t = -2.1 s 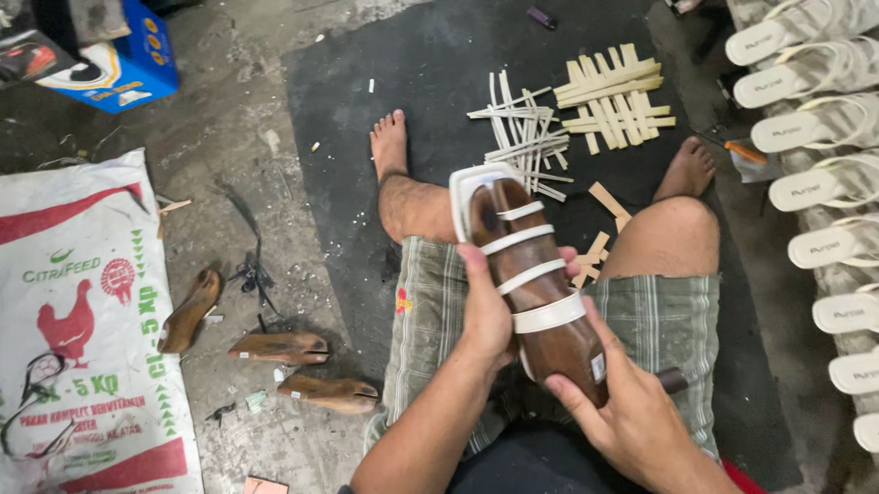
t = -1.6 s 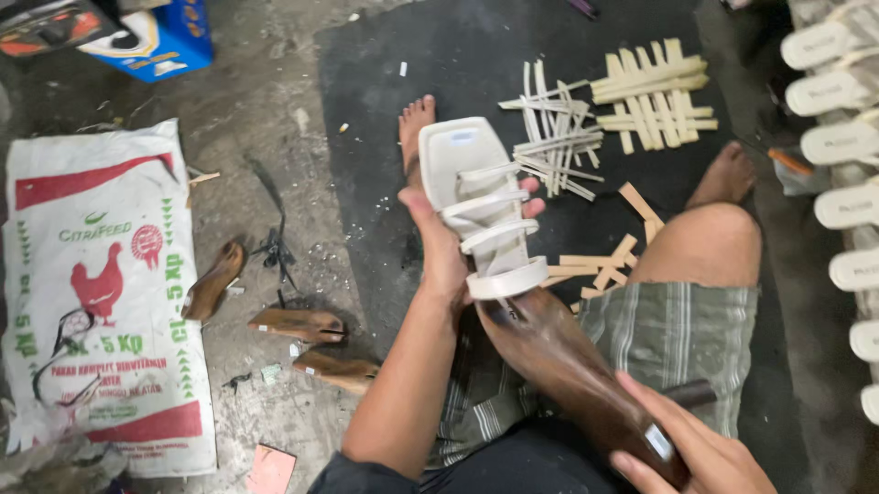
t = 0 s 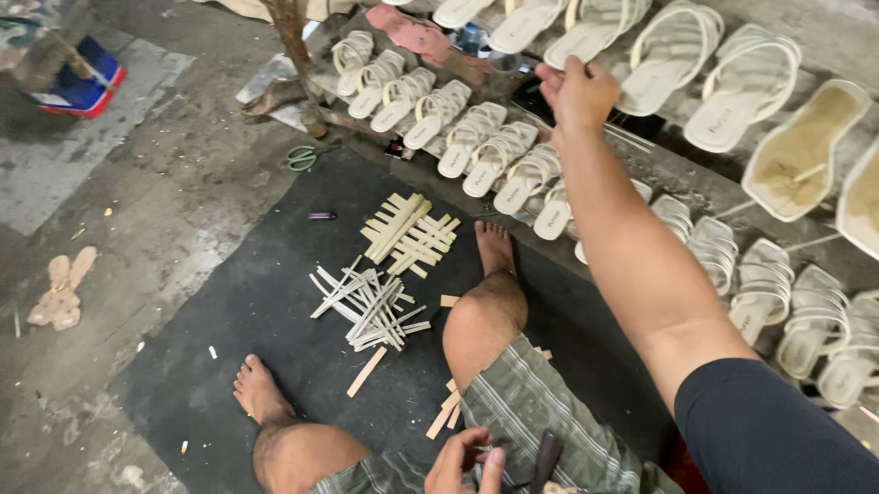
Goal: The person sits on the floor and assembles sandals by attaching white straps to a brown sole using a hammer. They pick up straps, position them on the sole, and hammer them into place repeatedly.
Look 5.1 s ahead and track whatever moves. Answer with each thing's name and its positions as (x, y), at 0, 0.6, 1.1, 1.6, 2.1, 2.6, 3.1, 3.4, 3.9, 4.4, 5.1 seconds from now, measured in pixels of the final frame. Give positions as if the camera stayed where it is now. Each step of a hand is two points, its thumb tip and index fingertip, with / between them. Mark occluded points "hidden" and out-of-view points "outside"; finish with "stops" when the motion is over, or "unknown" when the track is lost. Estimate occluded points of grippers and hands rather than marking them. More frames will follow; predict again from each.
white multi-strap sandal: (595, 30) (642, 24) (642, 24) hidden hidden hidden hidden hidden hidden hidden hidden
brown wooden shoe last: hidden hidden hidden outside (505, 460) (470, 477) outside outside outside outside outside
white sandal sole with toe strap: hidden hidden outside (315, 485) (394, 479) (459, 473) outside outside outside outside outside
right hand: (569, 52)/(559, 59) outside outside outside (568, 477)/(549, 429) (533, 462)/(503, 437) (488, 406)/(472, 398) (484, 401)/(476, 376) (484, 446)/(464, 453) (500, 448)/(477, 416) (520, 468)/(511, 463)

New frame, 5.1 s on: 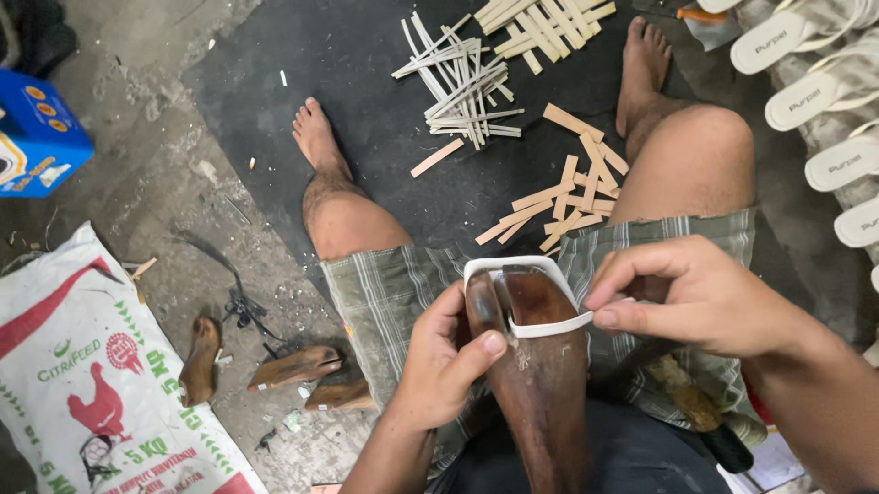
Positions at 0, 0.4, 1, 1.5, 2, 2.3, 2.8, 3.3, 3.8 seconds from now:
brown wooden shoe last: (538, 384) (538, 410) (541, 400) (546, 376) (517, 287) (451, 216) (477, 229) (483, 230) (493, 229)
white sandal sole with toe strap: (538, 373) (548, 397) (541, 389) (546, 366) (517, 281) (449, 212) (475, 225) (482, 226) (492, 224)
left hand: (499, 338)/(503, 286) (488, 364)/(507, 316) (509, 368)/(510, 313) (527, 332)/(521, 283) (503, 324)/(516, 283) (456, 239)/(453, 225) (336, 89)/(312, 93) (323, 91)/(314, 103) (315, 85)/(316, 103)
right hand: (610, 322)/(598, 312) (602, 363)/(586, 344) (605, 342)/(587, 343) (583, 317)/(548, 297) (559, 146)/(556, 140) (548, 10)/(557, 8) (485, 14)/outside (507, 50)/(477, 30) (517, 25)/(507, 31)

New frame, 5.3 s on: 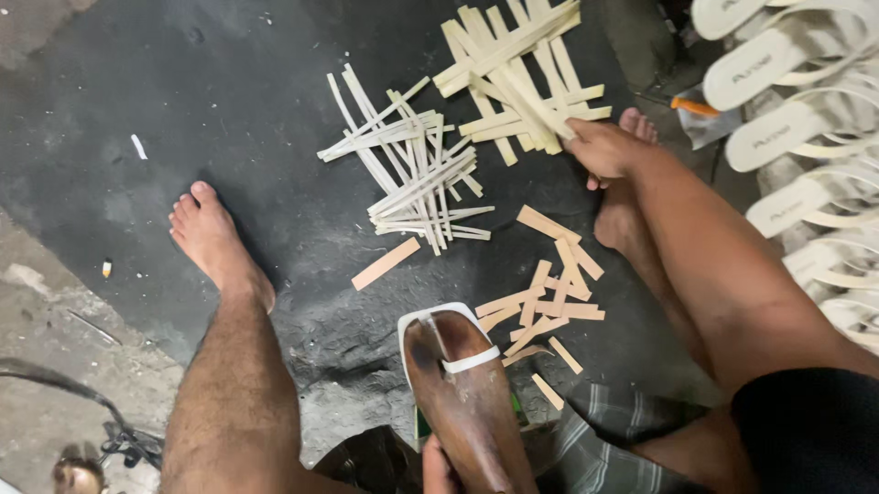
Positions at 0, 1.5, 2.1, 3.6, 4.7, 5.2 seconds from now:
brown wooden shoe last: (467, 412) outside outside outside outside outside
white sandal sole with toe strap: (466, 403) outside outside outside outside outside
wide white strap: (536, 102) outside outside outside outside outside
left hand: (437, 396)/(422, 348) outside outside outside outside outside
right hand: (564, 142)/(561, 144) outside outside outside outside outside

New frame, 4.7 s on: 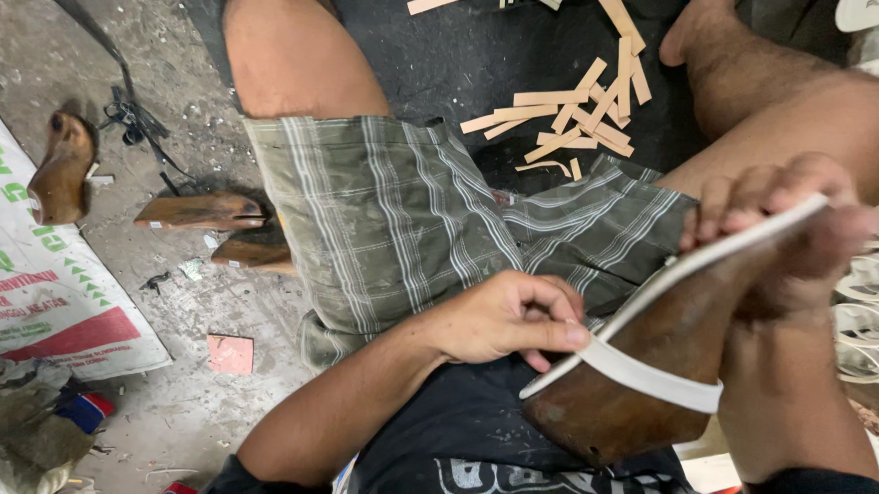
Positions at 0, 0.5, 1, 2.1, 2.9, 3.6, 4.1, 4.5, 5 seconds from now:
brown wooden shoe last: (666, 350) (665, 345) (555, 188) (522, 156) (550, 220) (559, 282) (586, 297) (595, 292) (647, 291)
white sandal sole with toe strap: (657, 288) (657, 271) (554, 182) (521, 151) (548, 213) (560, 271) (588, 286) (581, 273) (628, 239)
wide white strap: (651, 380) (648, 388) (557, 209) (528, 194) (543, 264) (550, 341) (571, 363) (569, 347) (624, 343)
thin white strap: hidden hidden hidden outside outside (592, 259) (591, 274) (598, 261) (665, 261)
left hand: (574, 339)/(572, 332) (586, 345)/(623, 278) (549, 170)/(556, 167) (513, 155)/(504, 137) (549, 221)/(539, 170) (563, 241)/(548, 197) (591, 263)/(584, 218) (548, 241)/(540, 222) (579, 228)/(602, 229)
right hand: (852, 239)/(776, 234) (786, 192)/(756, 169) outside outside outside (619, 326)/(624, 293) (649, 297)/(671, 276) (667, 271)/(669, 272) (748, 257)/(740, 248)

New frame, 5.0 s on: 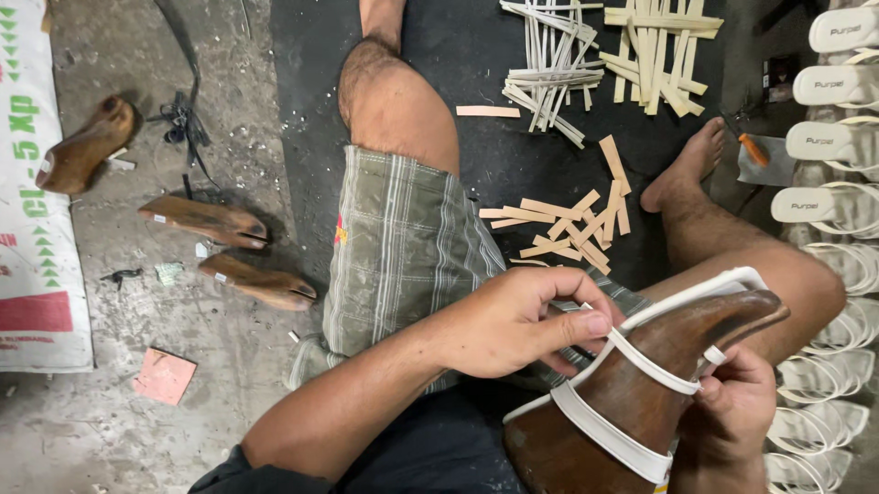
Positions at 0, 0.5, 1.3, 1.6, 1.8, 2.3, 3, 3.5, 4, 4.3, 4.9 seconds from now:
brown wooden shoe last: (632, 391) (627, 388) (572, 363) (537, 358) (531, 364) (528, 374) (554, 374) (545, 336) (536, 284) (535, 250) (533, 245)
white sandal sole with toe strap: (621, 343) (613, 341) (575, 353) (547, 352) (541, 357) (541, 367) (561, 364) (548, 326) (538, 278) (536, 245) (534, 241)
wide white strap: (607, 436) (600, 435) (559, 429) (538, 421) (534, 424) (530, 429) (561, 444) (544, 390) (533, 313) (533, 284) (533, 278)
thin white strap: (650, 368) (643, 367) (563, 348) (568, 351) (552, 354) (519, 358) (533, 368) (547, 313) (542, 257) (538, 236) (536, 232)
left hand: (600, 318)/(611, 325) (594, 316)/(603, 313) (595, 371)/(582, 278) (556, 356)/(542, 278) (540, 359)/(524, 283) (536, 366)/(524, 292) (577, 390)/(559, 299) (590, 335)/(571, 264) (550, 261)/(537, 240) (549, 237)/(526, 223) (548, 233)/(528, 219)
right hand: (710, 383)/(702, 375) (702, 377)/(700, 371) (609, 370)/(617, 367) (612, 394)/(617, 352) (608, 376)/(605, 366) (581, 354)/(569, 350) (586, 352)/(567, 344) (585, 321)/(541, 308) (590, 157)/(593, 166) (543, 108)/(550, 111) (534, 177)/(526, 169)

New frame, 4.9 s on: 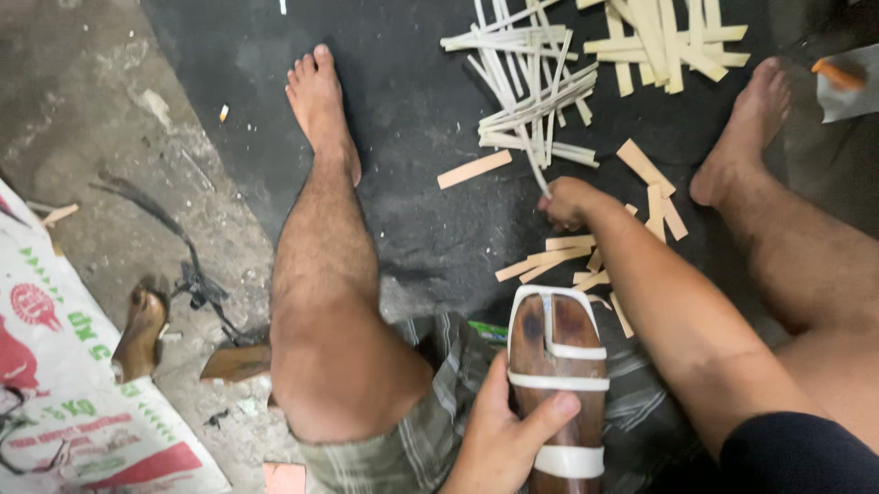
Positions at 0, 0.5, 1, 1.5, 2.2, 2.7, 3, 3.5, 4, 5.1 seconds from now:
brown wooden shoe last: (559, 405) outside outside outside outside outside outside outside outside outside
white sandal sole with toe strap: (559, 398) (598, 491) outside outside outside outside outside outside outside outside
wide white strap: (569, 461) outside outside outside outside outside outside outside outside outside
thin white strap: (559, 383) (596, 464) outside outside outside outside outside outside outside outside
thin white strap: (534, 165) (598, 266) (703, 432) outside outside outside outside outside outside outside
left hand: (571, 400)/(546, 348) outside/(571, 415) outside/(590, 467) outside/(603, 474) outside/(603, 491) outside/(600, 482) outside/(571, 473) outside outside outside
right hand: (548, 209)/(537, 198) (633, 292)/(639, 282) outside outside outside outside outside outside outside outside/(844, 472)

